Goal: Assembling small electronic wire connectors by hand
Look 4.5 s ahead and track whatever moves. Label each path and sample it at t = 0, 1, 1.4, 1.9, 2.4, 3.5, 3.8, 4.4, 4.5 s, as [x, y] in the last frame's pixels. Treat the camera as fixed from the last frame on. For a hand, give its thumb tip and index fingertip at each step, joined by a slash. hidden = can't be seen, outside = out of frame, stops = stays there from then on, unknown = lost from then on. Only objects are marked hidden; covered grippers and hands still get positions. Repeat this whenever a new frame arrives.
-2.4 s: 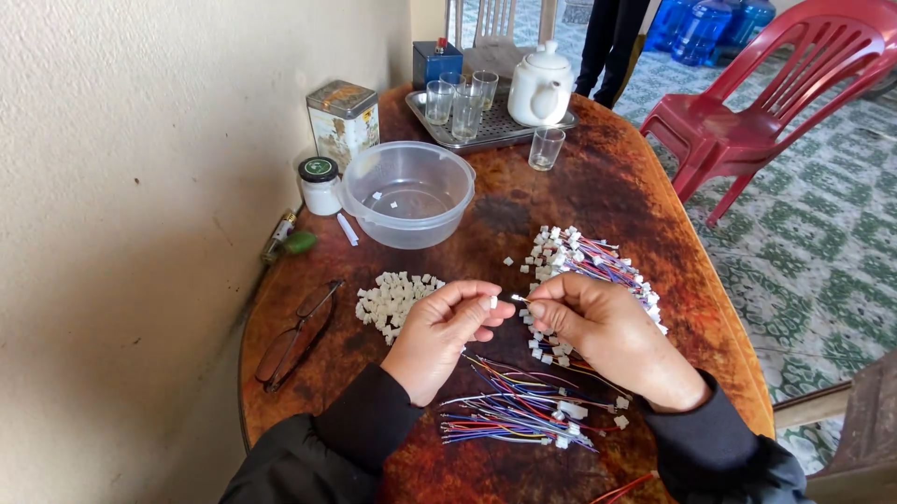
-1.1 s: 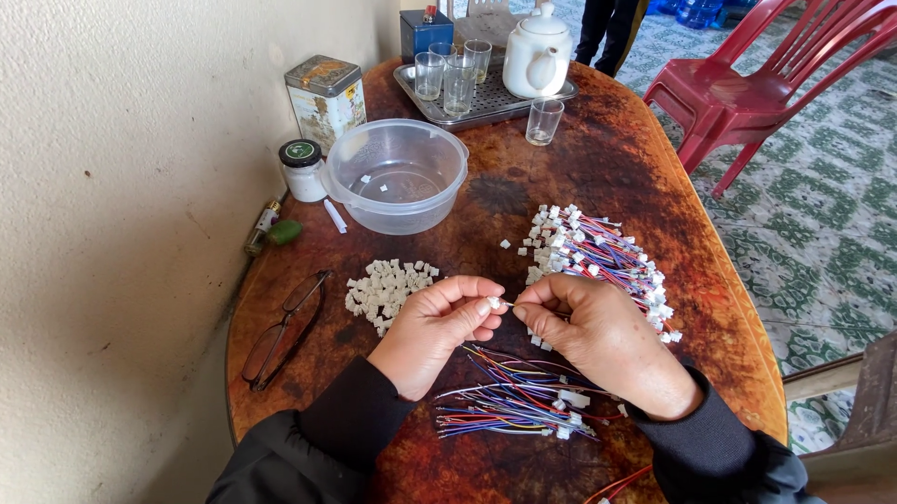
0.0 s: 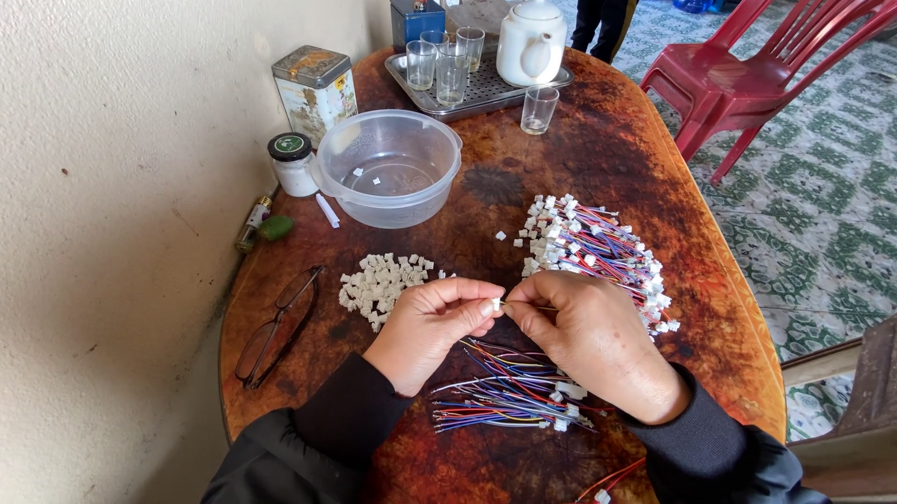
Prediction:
thin wire lead with metal terminals: [506, 304] [578, 257] [577, 248] [572, 246] [569, 247] hidden hidden hidden hidden
small white connector housing: hidden hidden [443, 267] [395, 186] [407, 177] stops
red and blue wire lead: hidden hidden hidden hidden hidden hidden [544, 405] [544, 308] [545, 303]
left hand: [493, 304]/[500, 291] [444, 283]/[441, 269] [442, 266]/[448, 263] [394, 190]/[399, 185] [435, 251]/[424, 255] [507, 290]/[509, 282] [479, 273]/[490, 263] [477, 273]/[509, 299] [482, 277]/[509, 300]
right hand: [515, 311]/[512, 310] [586, 260]/[585, 252] [586, 255]/[582, 245] [583, 257]/[579, 247] [579, 256]/[578, 246] [522, 405]/[539, 410] [537, 397]/[548, 393] [595, 319]/[577, 304] [599, 316]/[583, 307]

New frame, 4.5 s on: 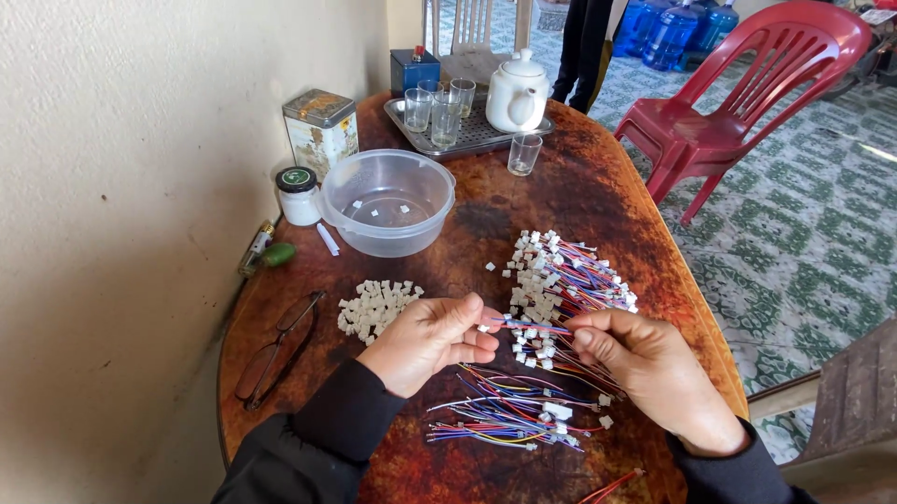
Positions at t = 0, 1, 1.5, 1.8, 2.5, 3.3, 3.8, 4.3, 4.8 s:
small white connector housing: [482, 329] [493, 319] [478, 301] [481, 309] [503, 332] [485, 319] [491, 317] [490, 323] [550, 264]
red and blue wire lead: [533, 326] [501, 318] [577, 189] [499, 309] [519, 314] [498, 318] [502, 316] [498, 321] [564, 270]
left hand: [477, 300]/[501, 323] [494, 317]/[500, 314] [480, 312]/[484, 291] [481, 315]/[492, 295] [496, 324]/[502, 323] [477, 323]/[487, 309] [483, 320]/[493, 307] [488, 326]/[496, 314] [440, 283]/[452, 269]
right hand: [581, 339]/[567, 331] [503, 322]/[504, 330] [593, 203]/[586, 203] [514, 314]/[511, 318] [534, 307]/[532, 304] [511, 325]/[510, 329] [511, 321]/[514, 326] [503, 324]/[507, 332] [564, 275]/[565, 270]

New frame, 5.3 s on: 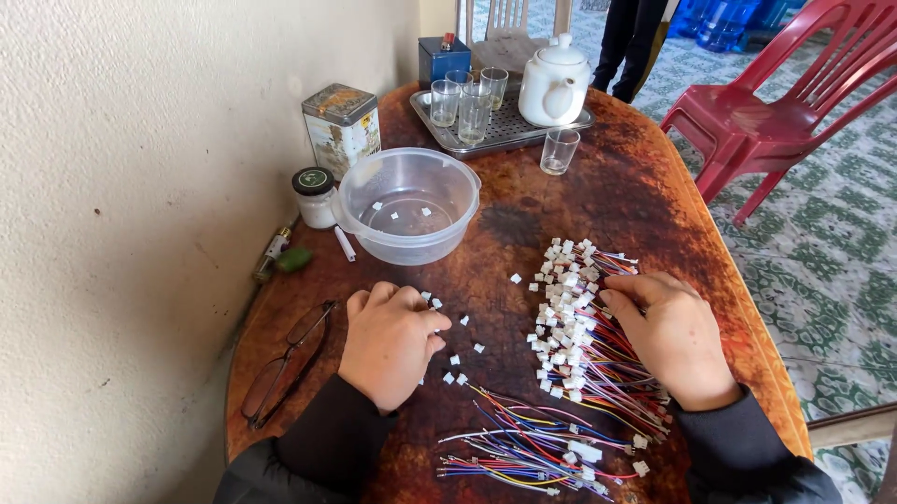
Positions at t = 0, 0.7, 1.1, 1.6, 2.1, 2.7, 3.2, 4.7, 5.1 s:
white and dark wire lead: hidden hidden hidden hidden hidden [549, 419] [552, 392] [522, 359] [520, 358]
left hand: [438, 344]/[443, 330] [436, 344]/[432, 342] [453, 332]/[447, 325] [485, 342]/[493, 327] [474, 330]/[482, 324] [484, 335]/[502, 338] [508, 372]/[510, 379] unknown
right hand: [608, 296]/[605, 285] [595, 294]/[592, 286] [647, 252]/[638, 241] [548, 478]/[555, 482] [526, 500]/[551, 497] [593, 461]/[611, 474] [594, 414]/[602, 429] [526, 352]/[532, 369] [533, 351]/[540, 365]

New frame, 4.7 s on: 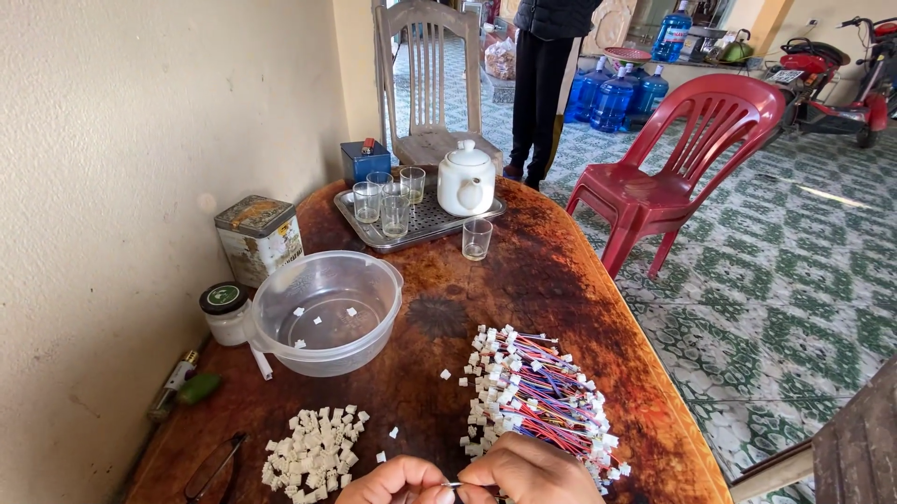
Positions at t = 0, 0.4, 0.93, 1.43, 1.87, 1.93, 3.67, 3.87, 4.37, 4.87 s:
small white connector housing: hidden hidden [410, 449] [415, 447] [424, 455] [425, 458] [432, 490] [445, 489] [508, 386] hidden
white and dark wire lead: [454, 484] [454, 480] [433, 475] [435, 455] [434, 461] [435, 464] [442, 490] [455, 487] [519, 391] hidden
right hand: [457, 475]/[465, 494] [461, 479]/[470, 492] [444, 480]/[444, 485] [442, 463]/[445, 465] [442, 470]/[446, 476] [443, 470]/[446, 477] [445, 484]/[457, 499] [456, 492]/outside [524, 397]/[523, 391] [512, 398]/[516, 385]

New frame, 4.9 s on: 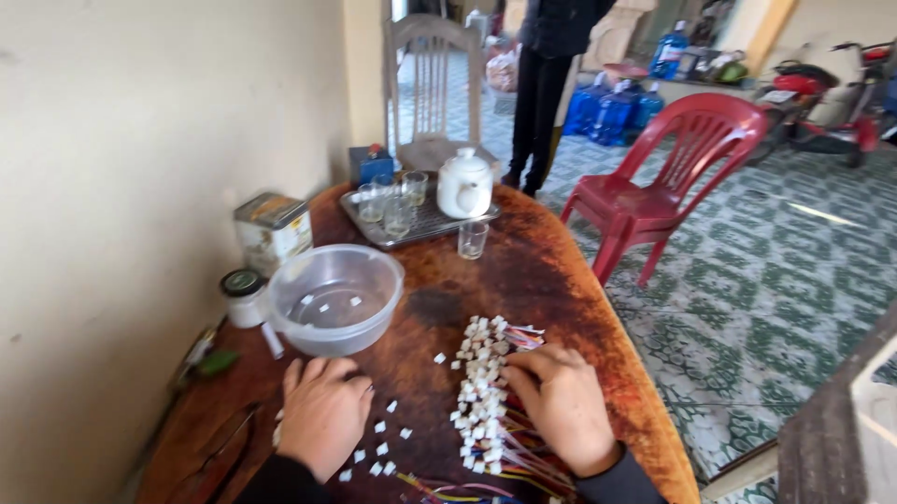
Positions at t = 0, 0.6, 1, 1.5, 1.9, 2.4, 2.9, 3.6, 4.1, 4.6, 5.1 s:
small white connector housing: hidden hidden hidden hidden hidden hidden [422, 437] [416, 423] [419, 427] [411, 418] [420, 425]
blue wire lead: hidden hidden hidden hidden hidden hidden [449, 442] [433, 412] [431, 423] stops
left hand: [370, 395]/[369, 390] [378, 397]/[370, 405] [409, 415]/[414, 408] [398, 418]/[403, 410] [396, 419]/[402, 415] [393, 420]/[408, 415] [421, 437]/[439, 424] [417, 425]/[429, 403] [421, 426]/[429, 420] [406, 416]/[418, 409] [412, 422]/[429, 416]
right hand: [505, 372]/[509, 362] [454, 441]/[455, 426] [468, 499]/[473, 493] outside outside outside [468, 458]/[473, 464] [446, 424]/[441, 430] [436, 430]/[438, 426] [440, 430]/[441, 437] [442, 430]/[444, 439]

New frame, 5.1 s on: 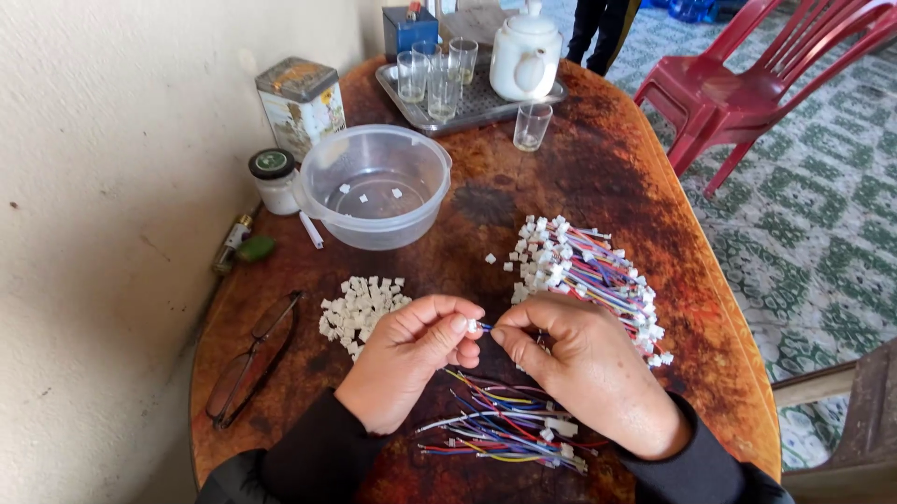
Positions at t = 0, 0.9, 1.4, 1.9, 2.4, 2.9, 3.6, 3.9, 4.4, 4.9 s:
small white connector housing: [472, 326] [475, 323] [570, 265] hidden hidden hidden hidden hidden hidden hidden
blue wire lead: [485, 328] [487, 327] [581, 273] hidden hidden hidden hidden hidden hidden hidden
red wire lead with white plug: outside outside outside outside outside outside [600, 466] [600, 322] [642, 147] [542, 346]
left hand: [464, 322]/[482, 317] [451, 313]/[465, 289] [402, 309]/[414, 296] [409, 310]/[413, 307] [410, 306]/[403, 307] [463, 326]/[463, 326] [530, 380]/[544, 374] [527, 377]/[535, 368] [497, 351]/[514, 332] [506, 359]/[520, 339]
right hand: [499, 334]/[500, 342] [501, 331]/[498, 335] [589, 281]/[589, 271] [566, 317]/[563, 295] [629, 306]/[618, 275] outside [643, 489]/[659, 488] [653, 357]/[660, 374] [715, 194]/[692, 219] [578, 357]/[583, 383]

